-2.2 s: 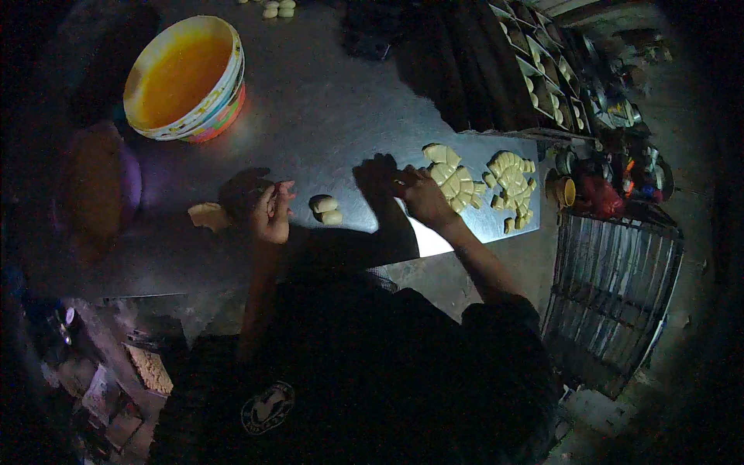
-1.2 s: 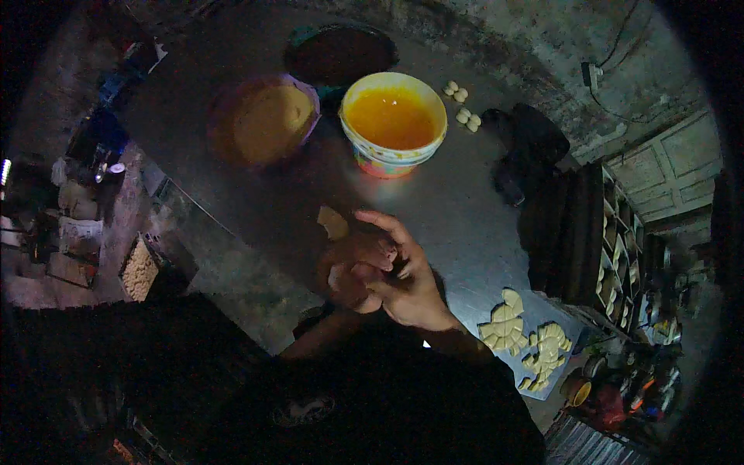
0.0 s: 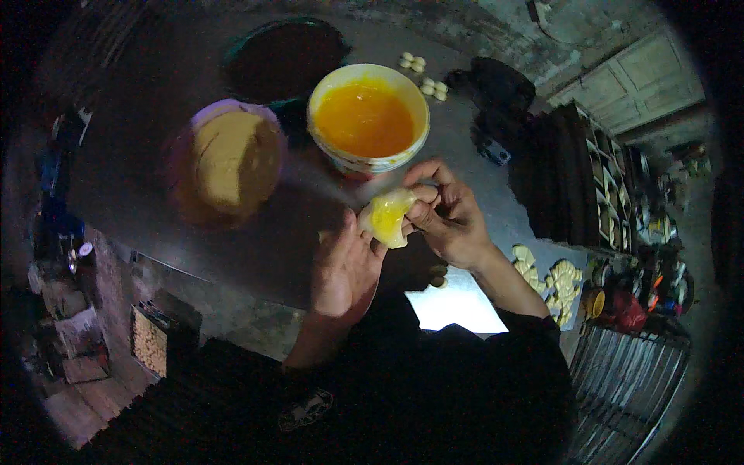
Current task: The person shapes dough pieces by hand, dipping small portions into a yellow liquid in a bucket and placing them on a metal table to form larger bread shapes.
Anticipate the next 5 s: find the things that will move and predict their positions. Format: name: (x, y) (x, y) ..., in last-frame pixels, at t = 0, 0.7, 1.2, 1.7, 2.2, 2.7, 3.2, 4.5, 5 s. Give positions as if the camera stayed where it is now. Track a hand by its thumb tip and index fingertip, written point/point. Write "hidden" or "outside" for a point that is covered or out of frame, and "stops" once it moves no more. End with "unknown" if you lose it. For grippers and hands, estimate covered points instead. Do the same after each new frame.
dough piece with yellow filling: (389, 216) (554, 321) (563, 352) (483, 260) (453, 285) stops
small dough lump: hidden hidden hidden hidden hidden (515, 252) (444, 150) (479, 218) (479, 218)
pale dough piece: hidden hidden hidden hidden hidden hidden hidden (410, 246) (406, 318)
left hand: (338, 214)/(378, 198) (535, 314)/(542, 300) (550, 348)/(561, 328) (472, 255)/(473, 252) (432, 265)/(432, 259) (439, 245)/(434, 235) (442, 268)/(434, 256) (307, 268)/(296, 258) (354, 270)/(354, 253)
right hand: (412, 206)/(406, 175) (544, 336)/(558, 329) (557, 355)/(568, 344) (470, 289)/(491, 246) (458, 288)/(460, 280) (508, 252)/(510, 246) (469, 153)/(458, 149) (406, 244)/(405, 234) (411, 316)/(403, 303)

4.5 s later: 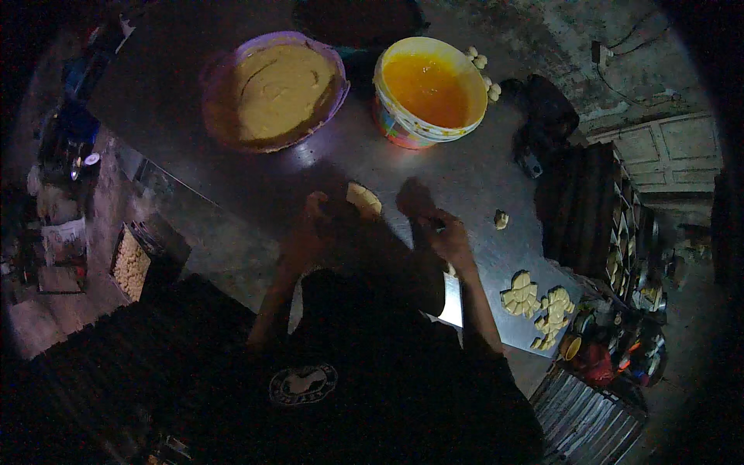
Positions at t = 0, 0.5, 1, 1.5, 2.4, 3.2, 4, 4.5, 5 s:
pale dough piece: (432, 226) (420, 289) (516, 300) (430, 237) (275, 137) (382, 231) (472, 322) (447, 314) (421, 307)
left hand: (327, 215)/(319, 202) (373, 232)/(379, 214) (511, 292)/(509, 277) (425, 294)/(422, 291) (240, 191)/(242, 175) (390, 268)/(379, 222) (462, 324)/(460, 304) (437, 322)/(434, 310) (407, 298)/(406, 276)
right hand: (429, 222)/(431, 213) (425, 288)/(422, 273) (508, 317)/(523, 291) (397, 299)/(399, 253) (278, 134)/(268, 114) (409, 249)/(397, 224) (455, 345)/(452, 326) (446, 329)/(441, 308) (418, 338)/(410, 316)

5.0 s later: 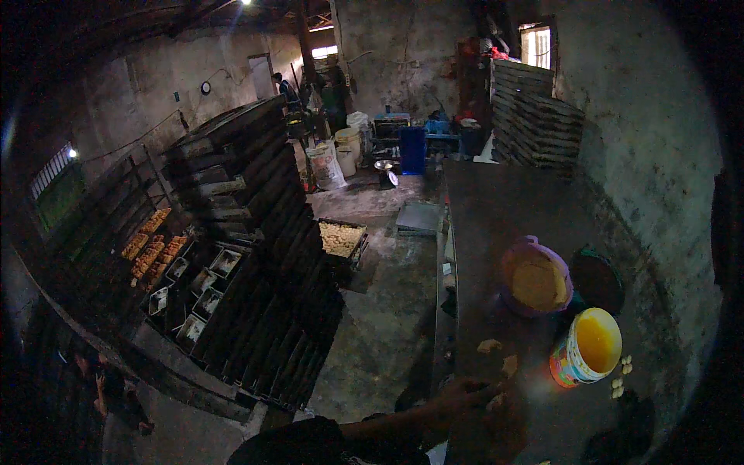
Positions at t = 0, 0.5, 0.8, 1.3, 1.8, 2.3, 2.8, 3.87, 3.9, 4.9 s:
cluster of shaped dough buns: hidden hidden hidden hidden hidden (505, 451) (494, 450) outside outside hidden
pale dough piece: (496, 402) (499, 405) (500, 407) (503, 410) (498, 432) (494, 448) (490, 460) hidden hidden hidden
left hand: (494, 394)/(499, 393) (485, 399)/(491, 393) (492, 409)/(505, 402) (490, 402)/(502, 409) (498, 418)/(501, 415) (481, 439)/(488, 432) (476, 453)/(502, 446) (488, 401)/(495, 393) (485, 401)/(493, 394) (496, 397)/(499, 393)
right hand: (485, 403)/(496, 390) (492, 399)/(503, 386) (505, 397)/(515, 385) (502, 394)/(512, 382) (503, 401)/(513, 390) (470, 451)/(477, 448) (492, 460)/(505, 458) outside/(569, 462) outside/(586, 464) outside

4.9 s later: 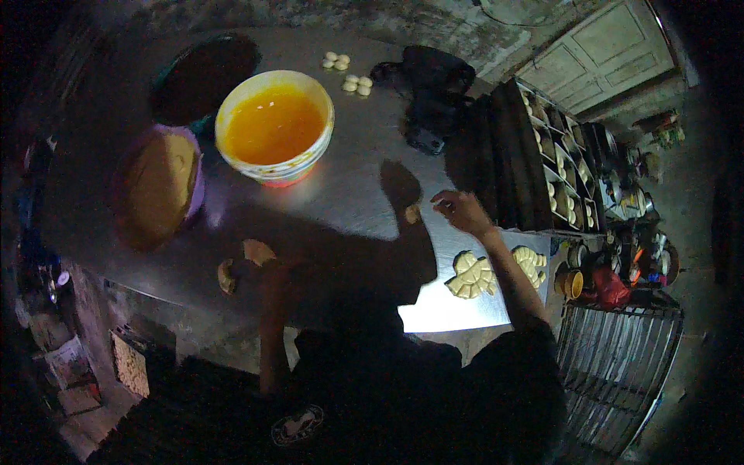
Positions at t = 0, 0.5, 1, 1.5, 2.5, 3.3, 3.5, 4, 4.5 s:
small dough lump: (413, 213) (383, 211) (334, 299) (171, 303) (142, 295) (306, 363) (348, 361) (313, 335) (271, 301)
left hand: (297, 278)/(292, 267) (333, 261)/(333, 245) (336, 310)/(320, 288) (193, 293)/(175, 279) (152, 304)/(162, 285) (300, 339)/(300, 319) (327, 329)/(328, 315) (305, 312)/(305, 292) (268, 306)/(264, 291)
right hand: (434, 203)/(431, 194) (400, 205)/(389, 196) (337, 288)/(327, 256) (173, 294)/(154, 271) (144, 276)/(140, 267) (349, 354)/(323, 371) (379, 344)/(355, 361) (339, 334)/(325, 332) (272, 313)/(267, 285)

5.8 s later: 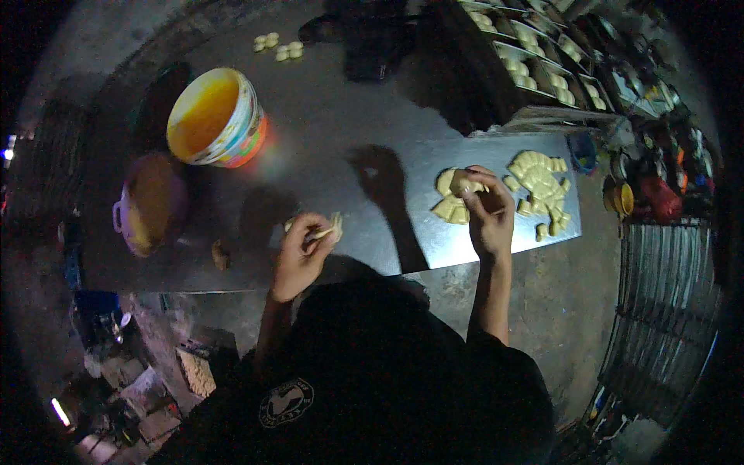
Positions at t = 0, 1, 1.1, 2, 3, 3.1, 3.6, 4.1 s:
wedge of dough: (329, 228) (163, 234) (170, 199) (169, 205) (382, 262) (366, 261) (227, 260) (255, 202)
small dough lump: (465, 186) (394, 191) stops
left hand: (334, 236)/(330, 227) (182, 237)/(177, 206) (190, 220)/(181, 200) (162, 211)/(185, 188) (352, 220)/(365, 210) (347, 227)/(355, 213) (229, 239)/(235, 218) (254, 206)/(257, 192)
right hand: (460, 189)/(464, 178) (163, 223)/(167, 187) (172, 185)/(172, 164) (170, 190)/(173, 172) (388, 264)/(379, 249) (375, 268)/(374, 258) (247, 290)/(215, 246) (263, 216)/(261, 189)

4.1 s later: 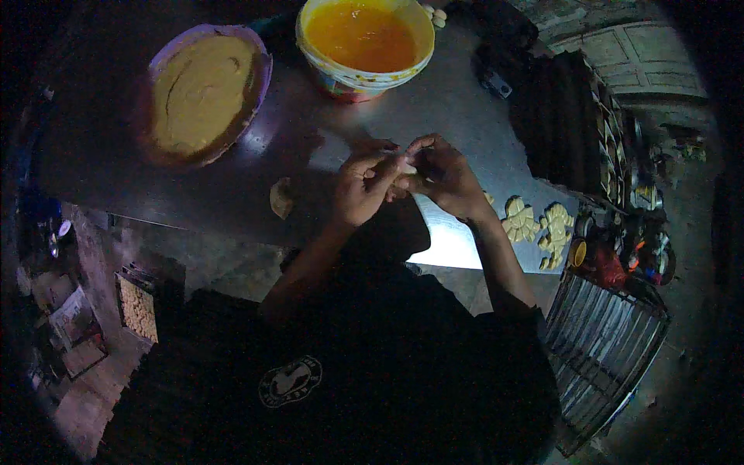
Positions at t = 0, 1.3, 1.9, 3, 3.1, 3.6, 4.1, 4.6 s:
wedge of dough: (406, 166) hidden hidden hidden hidden hidden hidden (395, 180)
small dough lump: (488, 199) (522, 246) hidden (177, 182) (181, 197) (337, 214) (444, 272) (481, 284)
left hand: (400, 169)/(402, 153) (492, 215)/(490, 198) (364, 299)/(354, 272) (191, 207)/(210, 179) (201, 213)/(218, 184) (349, 221)/(333, 193) (411, 235)/(409, 216) (459, 267)/(461, 242)
right hand: (404, 184)/(410, 152) (506, 235)/(514, 219) (322, 281)/(295, 202) (198, 160)/(181, 126) (199, 174)/(186, 121) (373, 210)/(356, 183) (461, 257)/(450, 258) (481, 261)/(487, 260)

